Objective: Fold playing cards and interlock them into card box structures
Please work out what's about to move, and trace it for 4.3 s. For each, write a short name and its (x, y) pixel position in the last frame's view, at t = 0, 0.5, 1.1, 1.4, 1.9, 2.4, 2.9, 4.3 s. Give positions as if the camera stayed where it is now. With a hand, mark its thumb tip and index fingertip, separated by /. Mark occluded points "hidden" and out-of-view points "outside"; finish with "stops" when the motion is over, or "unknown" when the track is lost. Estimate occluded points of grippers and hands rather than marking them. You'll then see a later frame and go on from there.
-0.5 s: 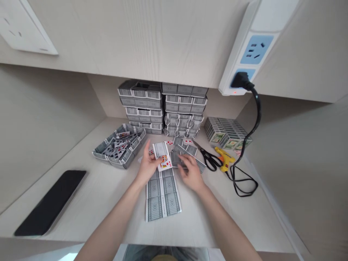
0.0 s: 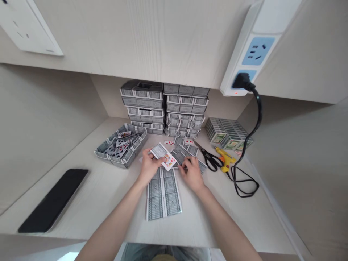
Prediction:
red face card: (168, 161) (166, 159) (160, 152) (159, 151) (160, 152) (160, 152) (161, 151) (170, 152)
folded grey card sleeve: (159, 152) (156, 152) (148, 149) (146, 148) (148, 148) (148, 149) (149, 149) (158, 153)
folded grey card sleeve: (179, 156) (180, 156) (172, 159) (173, 159) (169, 171) stops
folded grey card sleeve: hidden (155, 173) (155, 173) (155, 173) (155, 173) (158, 173) (172, 160) (184, 156)
left hand: (165, 157)/(153, 150) (164, 156)/(154, 146) (156, 152)/(143, 145) (155, 151)/(142, 145) (155, 151)/(142, 146) (155, 151)/(143, 145) (156, 152)/(142, 147) (164, 156)/(156, 145)
right hand: (180, 166)/(180, 166) (181, 166)/(185, 151) (177, 173)/(181, 153) (178, 173)/(181, 153) (168, 178)/(166, 167) (160, 184)/(161, 174) (173, 170)/(178, 160) (185, 158)/(189, 158)

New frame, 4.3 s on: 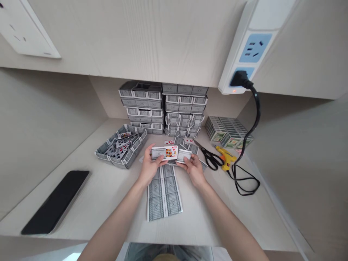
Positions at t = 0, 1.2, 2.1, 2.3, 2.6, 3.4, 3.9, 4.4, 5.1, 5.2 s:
red face card: (170, 152) (173, 159) (173, 163) (173, 163) (173, 163) hidden hidden hidden hidden hidden
folded grey card sleeve: (158, 153) (163, 160) (165, 162) (165, 162) (167, 162) (170, 164) (168, 160) (170, 161) (171, 165) (171, 166)
folded grey card sleeve: (184, 156) (185, 159) (183, 163) (182, 163) (183, 163) (182, 166) (182, 162) (183, 163) (184, 164) (183, 166)
left hand: (164, 156)/(156, 145) (170, 159)/(169, 154) (167, 158)/(170, 157) (166, 157)/(170, 156) (168, 158)/(170, 156) (170, 161)/(171, 156) (171, 161)/(167, 150) (173, 164)/(170, 160) (154, 160)/(152, 149) (154, 160)/(153, 150)
right hand: (185, 158)/(189, 157) (183, 160)/(185, 152) (181, 166)/(179, 157) (179, 172)/(179, 157) (178, 174)/(178, 158) (175, 176)/(175, 160) (176, 168)/(179, 154) (176, 168)/(182, 159) (184, 161)/(184, 157) (184, 161)/(183, 158)

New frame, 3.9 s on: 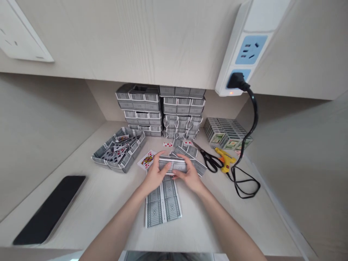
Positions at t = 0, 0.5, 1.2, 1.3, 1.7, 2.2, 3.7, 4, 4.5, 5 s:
folded grey card sleeve: (166, 165) (167, 165) (169, 170) (169, 171) (161, 200) stops
folded grey card sleeve: (179, 167) (181, 167) (182, 169) (182, 171) (178, 195) stops
red face card: (147, 161) (147, 161) (152, 156) (153, 157) (153, 155) (157, 154) (163, 162) (166, 163) (164, 159) (163, 159)
folded grey card sleeve: hidden hidden hidden hidden (179, 153) (179, 153) (189, 155) (189, 159) (183, 156) (182, 158)
left hand: (169, 164)/(165, 153) (171, 167)/(169, 163) (153, 163)/(150, 152) (152, 163)/(151, 153) (154, 160)/(152, 149) (159, 160)/(156, 149) (160, 164)/(166, 158) (169, 165)/(167, 157) (166, 163)/(165, 153) (166, 163)/(165, 154)
right hand: (174, 172)/(178, 157) (175, 171)/(181, 162) (182, 164)/(183, 160) (182, 164)/(182, 161) (191, 159)/(189, 154) (186, 161)/(185, 155) (187, 159)/(195, 151) (191, 156)/(193, 154) (187, 159)/(190, 156) (184, 160)/(187, 158)

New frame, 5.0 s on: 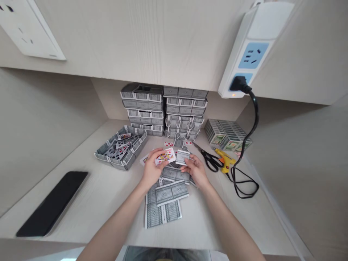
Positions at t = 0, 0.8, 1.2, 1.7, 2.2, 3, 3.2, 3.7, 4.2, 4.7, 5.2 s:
red face card: (166, 157) (166, 156) (166, 159) (167, 163) (168, 166) (170, 171) (170, 173) (180, 173) (164, 150) (165, 151) (168, 156)
folded grey card sleeve: (183, 157) (182, 158) (181, 159) (180, 161) (181, 161) (179, 164) (178, 164) (177, 158) (152, 152) (154, 154) (157, 158)
left hand: (167, 161)/(166, 153) (168, 161)/(165, 151) (169, 163)/(166, 152) (169, 161)/(170, 156) (170, 162)/(171, 158) (169, 161)/(174, 160) (170, 163)/(175, 159) (173, 164)/(173, 164) (159, 153)/(147, 147) (160, 155)/(152, 148) (162, 156)/(157, 153)
right hand: (185, 159)/(187, 157) (185, 160)/(186, 158) (184, 160)/(186, 158) (182, 162)/(182, 158) (182, 162)/(182, 158) (178, 166)/(177, 160) (178, 168)/(177, 158) (182, 163)/(181, 161) (184, 161)/(184, 157) (180, 165)/(178, 161) (180, 145)/(181, 144)

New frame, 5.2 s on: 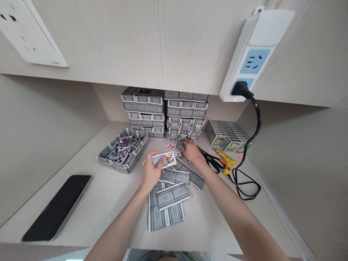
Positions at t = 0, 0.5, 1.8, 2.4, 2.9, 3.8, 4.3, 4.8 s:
red face card: (170, 159) (168, 157) (174, 166) (174, 169) hidden hidden hidden hidden
folded grey card sleeve: (159, 161) (157, 160) (165, 166) (169, 169) (171, 171) (173, 173) (177, 179) (176, 175)
folded grey card sleeve: (181, 145) (183, 143) (185, 166) (181, 168) (183, 170) (186, 173) (187, 183) (186, 182)
left hand: (164, 159)/(159, 156) (161, 157)/(158, 154) (167, 161)/(168, 160) (166, 163)/(168, 162) (169, 165)/(172, 165) (173, 169)/(175, 161) (176, 173)/(181, 166) (176, 169)/(172, 156)
right hand: (181, 147)/(182, 145) (182, 145)/(184, 146) (185, 168)/(185, 157) (181, 171)/(182, 163) (178, 172)/(182, 165) (182, 172)/(182, 166) (181, 177)/(185, 177) (180, 171)/(182, 174)

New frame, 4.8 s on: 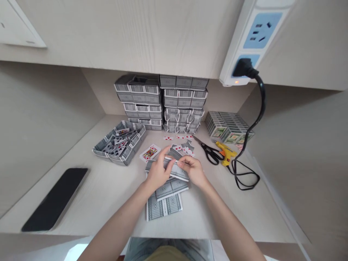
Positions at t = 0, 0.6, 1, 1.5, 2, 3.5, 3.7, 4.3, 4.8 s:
folded grey card sleeve: (164, 191) (164, 191) (164, 191) (164, 191) (164, 191) (164, 191) (164, 191) (163, 186) (182, 153)
folded grey card sleeve: (180, 186) (180, 186) (180, 186) (180, 186) (180, 186) (180, 186) (180, 186) (177, 183) (194, 162)
folded grey card sleeve: (173, 167) (177, 168) (179, 164) (191, 159) (193, 160) (195, 157) (195, 157) (195, 157) hidden
folded grey card sleeve: (183, 173) (176, 151) (180, 149) (189, 145) (190, 146) (183, 147) (183, 147) (183, 147) hidden
red face card: (150, 153) (150, 153) (150, 153) (152, 151) (153, 149) (152, 149) (152, 150) (147, 142) (157, 148)
left hand: (173, 161)/(170, 148) (174, 160)/(175, 164) (166, 155)/(166, 160) (155, 154)/(152, 146) (156, 154)/(157, 149) (154, 156)/(151, 146) (153, 156)/(152, 146) (152, 147)/(148, 139) (160, 154)/(156, 142)
right hand: (178, 163)/(180, 165) (181, 159)/(184, 167) (185, 155)/(185, 163) (197, 150)/(196, 152) (199, 150)/(197, 150) (205, 152)/(205, 150) (204, 152)/(204, 150) (173, 196)/(171, 178) (192, 154)/(193, 153)

